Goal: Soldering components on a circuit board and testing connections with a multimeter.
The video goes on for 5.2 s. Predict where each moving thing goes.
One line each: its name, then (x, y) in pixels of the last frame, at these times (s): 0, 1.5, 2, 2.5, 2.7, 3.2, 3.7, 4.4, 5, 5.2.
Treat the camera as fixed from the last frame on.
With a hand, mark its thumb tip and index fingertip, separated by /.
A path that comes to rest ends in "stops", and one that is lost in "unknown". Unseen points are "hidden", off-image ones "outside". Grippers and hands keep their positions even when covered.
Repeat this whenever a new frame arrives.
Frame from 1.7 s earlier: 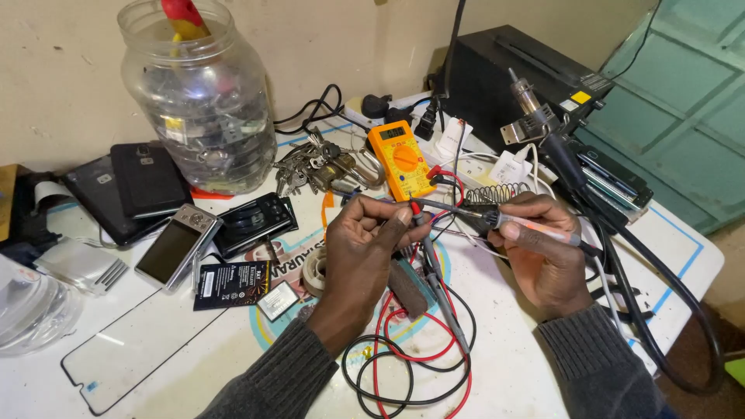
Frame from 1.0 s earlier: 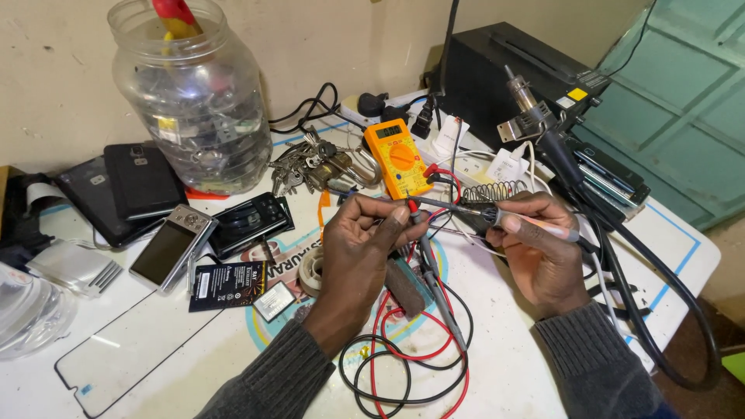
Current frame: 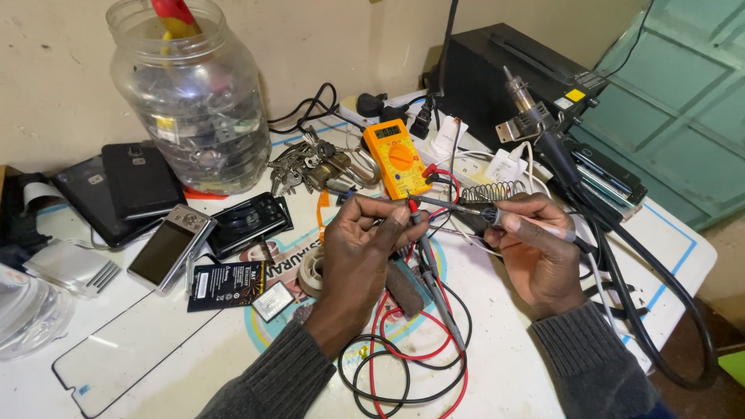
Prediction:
soldering iron with clear handle: (510, 220) (510, 221) (511, 220) (510, 221) (511, 220) (513, 218) (525, 239) (552, 284) (488, 277) (499, 271)
red and black multimeter test leads: (427, 274) (427, 275) (428, 275) (428, 275) (427, 276) (428, 275) (392, 292) (419, 301) (441, 284) (426, 283)
left hand: (401, 215)/(398, 214) (403, 216)/(400, 215) (404, 216)/(400, 216) (404, 215)/(401, 215) (403, 215)/(400, 215) (405, 215)/(401, 214) (392, 203)/(383, 204) (430, 279)/(424, 286) (443, 283)/(446, 282) (430, 292)/(432, 298)
right hand: (507, 219)/(502, 204) (507, 223)/(503, 207) (507, 224)/(504, 207) (507, 224)/(504, 205) (508, 225)/(503, 207) (511, 219)/(505, 203) (537, 223)/(520, 219) (529, 274)/(517, 255) (449, 285)/(448, 254) (464, 274)/(460, 250)

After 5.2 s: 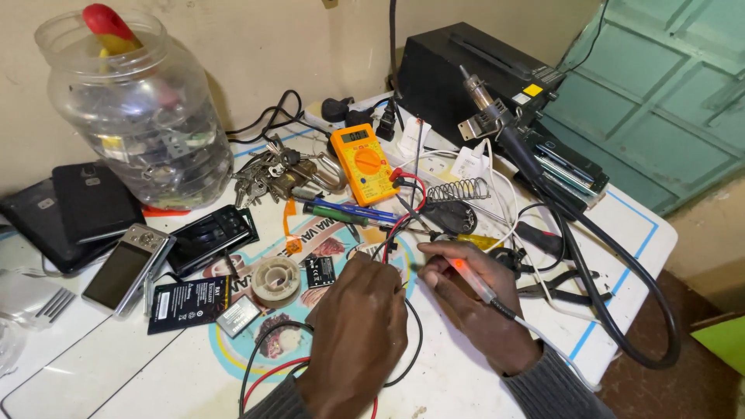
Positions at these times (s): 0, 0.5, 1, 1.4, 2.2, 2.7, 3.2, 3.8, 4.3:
soldering iron with clear handle: (461, 268) (503, 297) (495, 307) (491, 306) (495, 307) (490, 309) (494, 309) (492, 311) (488, 317)
left hand: (395, 294)/(397, 300) (389, 286)/(387, 291) (392, 286)/(387, 289) (392, 280)/(386, 286) (393, 271)/(390, 280) (394, 275)/(390, 284) (395, 273)/(388, 283) stops
right hand: (426, 274)/(423, 250) (492, 290)/(476, 270) (490, 305)/(481, 291) (487, 303)/(478, 290) (494, 303)/(486, 293) (492, 305)/(486, 296) (495, 303)/(486, 297) (490, 303)/(482, 294) (485, 314)/(480, 308)

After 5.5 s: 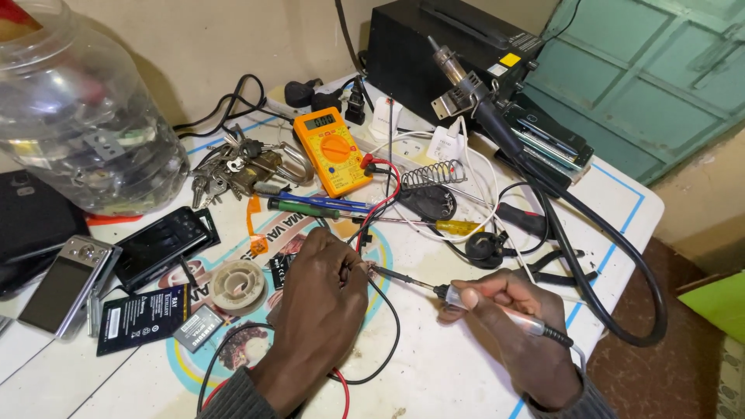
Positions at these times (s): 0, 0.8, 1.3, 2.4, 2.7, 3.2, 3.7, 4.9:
soldering iron with clear handle: (468, 301) (464, 319) (462, 311) (462, 314) (461, 319) (481, 308) (455, 329) (457, 321)
red and black multimeter test leads: (349, 276) (349, 277) (348, 277) (349, 278) (348, 277) (352, 271) (302, 340) (302, 340)
brown and teal sharpening stone: hidden hidden hidden hidden hidden hidden (291, 297) (269, 265)
left hand: (359, 266)/(358, 282) (354, 269)/(357, 283) (354, 269)/(359, 279) (360, 266)/(361, 279) (357, 265)/(361, 281) (353, 267)/(354, 278) (253, 316)/(248, 251) (254, 289)/(246, 276)
right hand: (463, 293)/(457, 292) (454, 322)/(465, 323) (461, 308)/(457, 299) (461, 315)/(456, 299) (456, 318)/(453, 306) (476, 308)/(478, 288) (447, 323)/(451, 308) (456, 312)/(460, 297)

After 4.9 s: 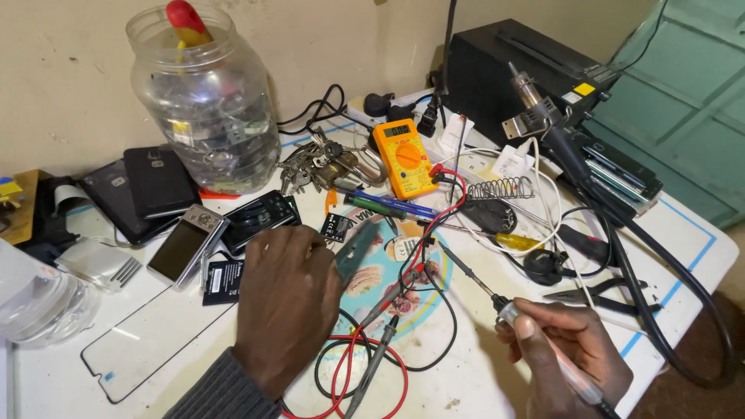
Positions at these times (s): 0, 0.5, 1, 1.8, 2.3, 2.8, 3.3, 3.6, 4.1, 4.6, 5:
soldering iron with clear handle: (524, 326) (590, 353) (550, 362) (593, 358) (467, 209) (456, 250) (465, 238) (469, 231) (443, 250) (454, 251) (467, 260)
red and black multimeter test leads: (375, 320) (375, 320) (375, 320) (375, 320) (375, 320) (375, 320) (375, 320) (375, 320) (392, 309) (420, 283) (415, 282)
spool of solder wire: hidden (302, 266) (302, 266) (314, 268) (347, 277) (358, 282) (359, 248) (370, 247) (349, 237) (390, 303) (385, 321)
brown and teal sharpening stone: (356, 250) (489, 294) (489, 292) (506, 274) stops
left hand: (339, 270)/(332, 258) (450, 274)/(464, 272) (422, 291)/(458, 283) (340, 275)/(344, 224) (353, 290)/(391, 253) (393, 303)/(382, 262) (386, 261)/(385, 227) (415, 244)/(403, 261) (398, 227)/(377, 244) (418, 300)/(407, 317) (403, 312)/(394, 318)
right hand: (525, 317)/(528, 305) (592, 342)/(603, 334) (543, 364)/(538, 352) (598, 370)/(585, 337) (417, 241)/(436, 183) (404, 278)/(416, 232) (425, 259)/(433, 221) (435, 245)/(439, 215) (423, 278)/(415, 240) (424, 278)/(422, 245) (442, 264)/(433, 250)

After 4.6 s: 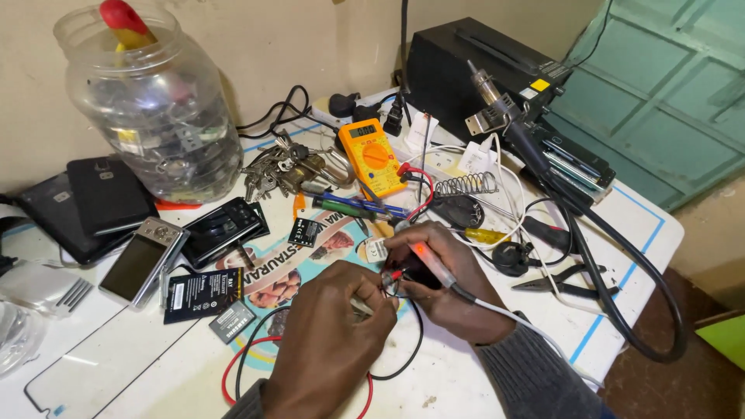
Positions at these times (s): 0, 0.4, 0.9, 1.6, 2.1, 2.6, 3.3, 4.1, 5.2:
soldering iron with clear handle: (421, 250) (435, 258) (431, 272) (449, 261) (520, 313) (498, 310) (499, 310) (499, 314) (538, 313)
red and black multimeter test leads: (390, 285) (386, 284) (384, 302) stops
spool of solder wire: (361, 307) (358, 326) (351, 315) (359, 313) (367, 324) (363, 326) (363, 326) (365, 325) hidden
left hand: (388, 303)/(378, 320) (375, 315)/(367, 321) (375, 310)/(362, 324) (392, 311)/(377, 326) (394, 320)/(378, 330) (391, 320)/(380, 331) (393, 322)/(380, 333) (392, 322)/(379, 331) (406, 301)/(409, 300)
right hand: (394, 280)/(390, 247) (411, 265)/(401, 251) (396, 284)/(393, 273) (426, 269)/(415, 246) (535, 310)/(517, 306) (509, 304)/(488, 300) (511, 305)/(489, 300) (512, 313)/(493, 302) (562, 307)/(541, 306)

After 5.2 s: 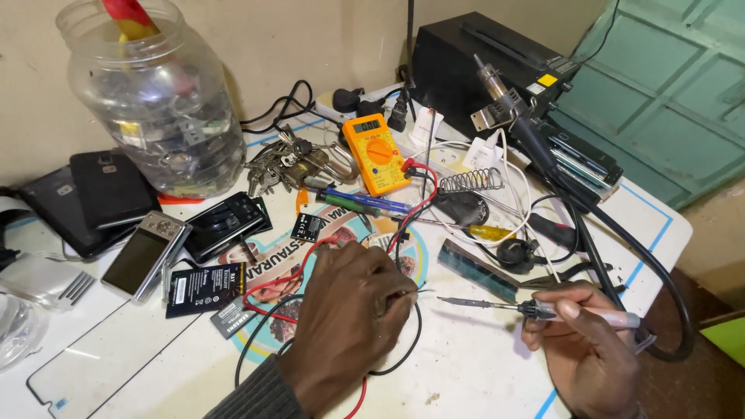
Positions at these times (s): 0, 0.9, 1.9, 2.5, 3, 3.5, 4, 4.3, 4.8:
soldering iron with clear handle: (545, 310) (543, 286) (530, 292) (507, 252) (505, 254) (505, 254) (505, 255) stops
red and black multimeter test leads: (390, 303) (396, 290) (403, 268) stops
left hand: (411, 296)/(414, 295) (407, 272)/(410, 282) (405, 270)/(403, 282) (397, 271)/(398, 283) (410, 268)/(398, 279) (401, 269)/(400, 280) stops
right hand: (569, 304)/(548, 303) (559, 291)/(538, 269) (545, 294)/(526, 274) (515, 250)/(499, 244) (514, 249)/(499, 244) (513, 248)/(498, 243) (513, 248)/(499, 245) (513, 248)/(499, 245) (513, 256)/(502, 250)

